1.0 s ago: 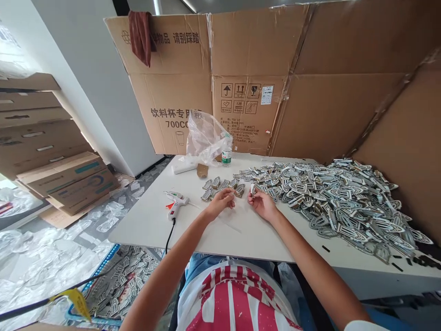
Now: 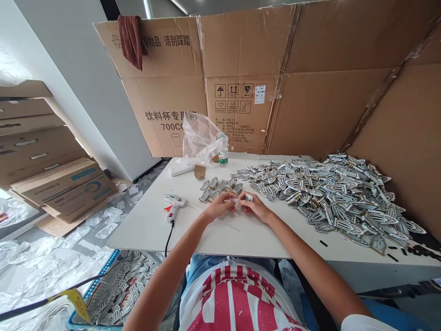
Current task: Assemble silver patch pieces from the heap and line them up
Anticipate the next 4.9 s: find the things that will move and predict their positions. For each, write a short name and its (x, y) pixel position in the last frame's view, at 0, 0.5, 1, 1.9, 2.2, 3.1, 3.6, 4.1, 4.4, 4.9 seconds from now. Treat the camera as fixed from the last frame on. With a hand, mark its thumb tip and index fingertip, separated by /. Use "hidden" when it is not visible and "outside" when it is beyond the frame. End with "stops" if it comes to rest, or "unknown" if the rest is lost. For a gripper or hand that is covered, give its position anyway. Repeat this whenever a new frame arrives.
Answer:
silver patch piece: (248, 198) (246, 198) (247, 196) (241, 201) (240, 201) (240, 200) (236, 200) (239, 200) stops
left hand: (239, 202)/(237, 199) (238, 199)/(235, 201) (238, 199)/(232, 203) (241, 202)/(232, 207) (242, 203)/(232, 207) (238, 200)/(231, 204) (233, 194)/(232, 197) (240, 201)/(237, 203) stops
right hand: (238, 202)/(241, 203) (248, 187)/(238, 199) (241, 192)/(242, 197) (244, 190)/(236, 201) (243, 192)/(235, 200) (239, 200)/(235, 198) (240, 200)/(236, 198) (240, 200)/(236, 198) (240, 198)/(240, 195) (241, 195)/(244, 190)

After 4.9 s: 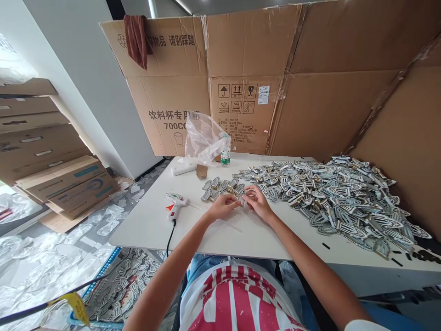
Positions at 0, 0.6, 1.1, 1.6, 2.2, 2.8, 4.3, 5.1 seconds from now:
silver patch piece: (242, 199) (241, 195) (241, 186) stops
silver patch piece: hidden hidden hidden hidden hidden (272, 190) (255, 193) (240, 201)
left hand: (244, 201)/(238, 206) (241, 197)/(237, 205) (234, 189)/(232, 198) (233, 189)/(231, 197) (235, 191)/(232, 198) (233, 198)/(235, 197) (240, 200)/(239, 198) (237, 197)/(237, 197)
right hand: (243, 196)/(246, 190) (238, 202)/(241, 191) (237, 189)/(246, 181) (235, 190)/(244, 182) (235, 191)/(244, 181) (268, 192)/(273, 186) (255, 185)/(260, 184) (242, 194)/(244, 194)

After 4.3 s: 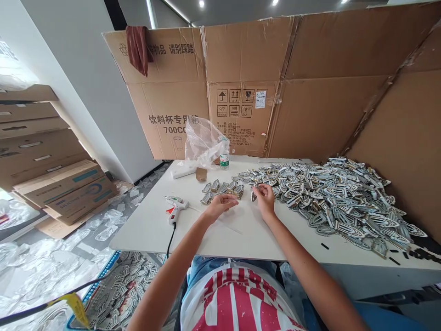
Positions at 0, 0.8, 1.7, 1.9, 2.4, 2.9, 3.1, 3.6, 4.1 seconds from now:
silver patch piece: (254, 195) (240, 203) (235, 199) (235, 199) (235, 199) (233, 199) stops
left hand: (240, 202)/(238, 200) (237, 199)/(236, 199) (236, 198)/(232, 197) (236, 198)/(232, 198) (236, 199)/(233, 200) (235, 201)/(235, 200) (234, 201)/(236, 201) (234, 199)/(234, 199) (226, 190)/(224, 189)
right hand: (255, 187)/(260, 186) (241, 195)/(243, 196) (239, 201)/(241, 198) (238, 203)/(240, 199) (237, 204)/(239, 200) (236, 206)/(239, 200) (236, 206)/(239, 200) (237, 204)/(239, 200) (238, 202)/(241, 198)

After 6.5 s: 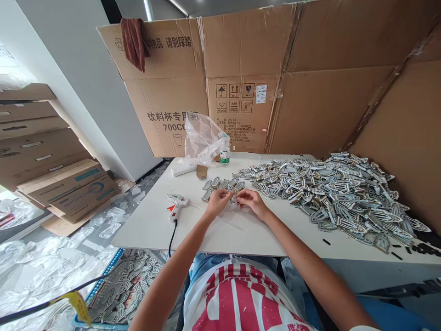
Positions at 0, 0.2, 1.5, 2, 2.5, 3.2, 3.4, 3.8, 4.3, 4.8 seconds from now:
silver patch piece: (234, 198) (233, 198) (206, 182) stops
silver patch piece: hidden hidden hidden hidden hidden (273, 187) (274, 185) (249, 190) (245, 190) (244, 189)
left hand: (236, 191)/(227, 199) (236, 192)/(228, 200) (207, 175)/(201, 177) (208, 183)/(204, 183) (225, 177)/(224, 179) (245, 197)/(240, 201) (245, 195)/(239, 199) (246, 195)/(244, 198) (246, 194)/(244, 199) (246, 191)/(243, 200)
right hand: (237, 199)/(238, 198) (236, 199)/(240, 196) (252, 184)/(250, 189) (251, 184)/(251, 190) (263, 185)/(264, 186) (274, 188)/(275, 184) (274, 185)/(270, 181) (253, 185)/(252, 182) (246, 189)/(244, 187) (245, 191)/(243, 190)

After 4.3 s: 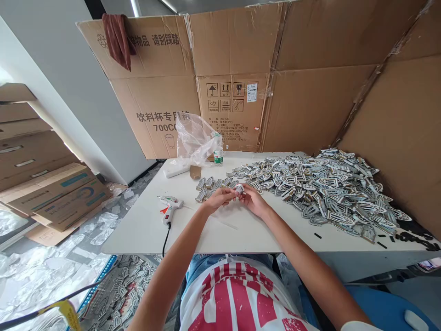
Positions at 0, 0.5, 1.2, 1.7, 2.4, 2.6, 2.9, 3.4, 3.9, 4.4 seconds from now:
silver patch piece: (238, 189) (237, 188) (238, 187) (238, 187) (237, 188) (237, 188) (237, 188) (233, 190) (230, 191) (202, 182)
left hand: (239, 194)/(238, 199) (239, 190)/(236, 199) (240, 189)/(231, 200) (240, 190)/(234, 194) (240, 189)/(235, 194) (240, 189)/(234, 195) (239, 189)/(233, 191) (238, 189)/(237, 190) (237, 190)/(237, 188) (203, 180)/(201, 180)

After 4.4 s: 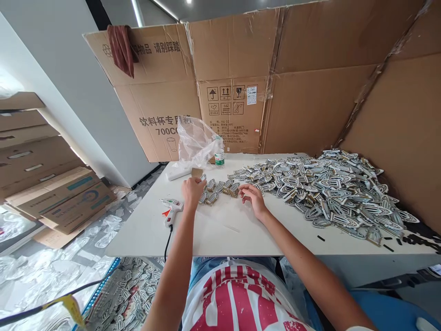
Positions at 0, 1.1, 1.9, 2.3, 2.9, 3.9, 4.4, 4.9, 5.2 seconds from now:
right hand: (242, 190)/(240, 190) (257, 191)/(258, 187) (264, 186)/(260, 184) (263, 181)/(259, 179) (260, 181)/(258, 180) stops

